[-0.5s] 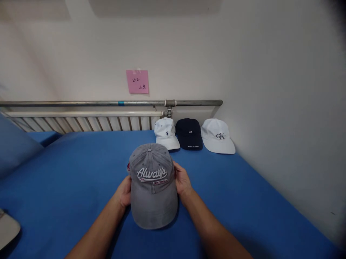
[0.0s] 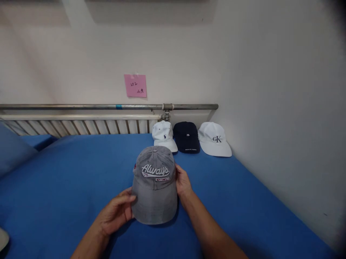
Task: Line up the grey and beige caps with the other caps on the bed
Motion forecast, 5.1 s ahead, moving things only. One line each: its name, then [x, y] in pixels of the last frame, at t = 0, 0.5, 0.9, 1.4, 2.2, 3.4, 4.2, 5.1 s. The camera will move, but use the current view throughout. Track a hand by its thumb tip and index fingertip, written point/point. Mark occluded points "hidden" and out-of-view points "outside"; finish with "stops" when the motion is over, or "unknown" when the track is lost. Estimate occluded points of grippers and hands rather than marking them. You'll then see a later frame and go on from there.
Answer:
grey "Always" cap: [155, 182] [135, 172] [129, 134] [139, 141] hidden [142, 140] stops
left hand: [138, 196]/[141, 188] [119, 187]/[119, 171] [122, 146]/[121, 136] [132, 148]/[131, 143] unknown
right hand: [170, 163]/[170, 162] [165, 164]/[164, 165] [166, 162]/[165, 164] [167, 160]/[166, 162] [166, 162]/[165, 162] [164, 164]/[163, 163] [156, 173]/[153, 175] [150, 176]/[148, 179]

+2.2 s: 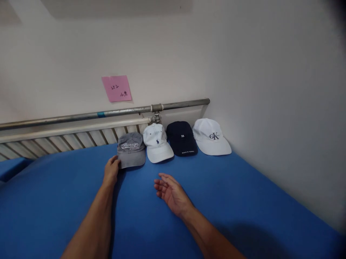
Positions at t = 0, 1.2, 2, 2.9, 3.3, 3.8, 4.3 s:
beige cap: hidden hidden hidden hidden hidden outside [147, 238]
right hand: [161, 176]/[161, 175] [159, 179]/[158, 176] [150, 191]/[148, 195] [143, 199]/[143, 200] [142, 206]/[142, 207] [148, 204]/[149, 213] [183, 190]/[169, 196]

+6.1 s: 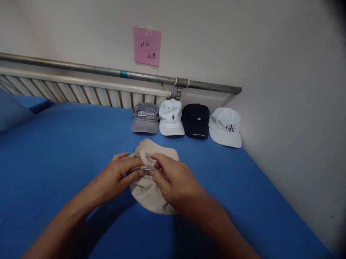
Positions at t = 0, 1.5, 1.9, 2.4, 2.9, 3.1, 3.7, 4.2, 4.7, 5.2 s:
beige cap: [154, 177] [155, 182] [155, 181] [156, 182] [155, 183] [156, 183] [157, 183] [156, 184] [157, 185] [158, 186]
left hand: [146, 172]/[151, 170] [133, 172]/[135, 173] [136, 171]/[137, 173] [137, 171]/[139, 174] [139, 170]/[140, 170] [137, 172]/[137, 169] [137, 174]/[137, 172] [138, 173]/[137, 170] [140, 178]/[138, 174] [141, 180]/[139, 176]
right hand: [152, 170]/[143, 162] [149, 174]/[151, 176] [148, 176]/[150, 178] [147, 177]/[149, 178] [144, 177]/[147, 179] [145, 177]/[148, 179] [141, 179]/[144, 182] [146, 181]/[146, 172] [152, 190]/[152, 176] [149, 188]/[153, 181]

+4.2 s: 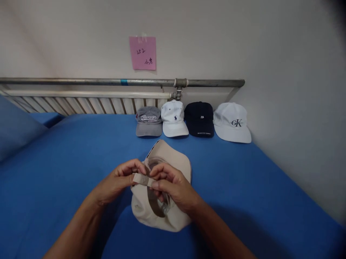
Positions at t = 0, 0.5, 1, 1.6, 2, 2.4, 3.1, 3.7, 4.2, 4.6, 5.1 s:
beige cap: [161, 187] [162, 187] [163, 188] [161, 187] [164, 187] [164, 188] [164, 191] [162, 185] [155, 192] [152, 192] [155, 189]
left hand: [143, 177]/[143, 174] [145, 182]/[144, 178] [147, 184]/[145, 180] [148, 183]/[143, 178] [138, 178]/[140, 188] [142, 188]/[133, 196] [138, 193]/[126, 199] [147, 192]/[153, 178] [140, 195]/[141, 193] [146, 190]/[151, 186] [147, 182]/[148, 180]
right hand: [152, 184]/[152, 176] [158, 193]/[157, 179] [155, 191]/[158, 184] [148, 196]/[148, 182] [152, 194]/[146, 185] [153, 196]/[145, 188] [153, 201]/[148, 192] [160, 189]/[162, 182] [163, 191]/[158, 183] [148, 189]/[137, 177] [159, 185]/[157, 181]

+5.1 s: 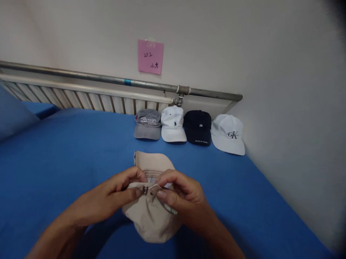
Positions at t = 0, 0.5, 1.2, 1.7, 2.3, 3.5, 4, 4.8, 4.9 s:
beige cap: [153, 197] [153, 193] [158, 192] [157, 193] [148, 192] [146, 189] [150, 191] [154, 193] [154, 193]
left hand: [145, 189]/[146, 186] [146, 178]/[144, 180] [160, 185]/[153, 180] [157, 182]/[153, 182] [145, 180]/[139, 188] [140, 182]/[134, 178] [141, 182]/[135, 179] [144, 189]/[143, 191] [143, 187]/[144, 192]
right hand: [158, 193]/[156, 189] [158, 189]/[156, 190] [169, 186]/[165, 194] [164, 186]/[163, 193] [153, 188]/[155, 203] [145, 181]/[141, 190] [157, 183]/[145, 178] [145, 192]/[149, 186] [145, 190]/[149, 184]

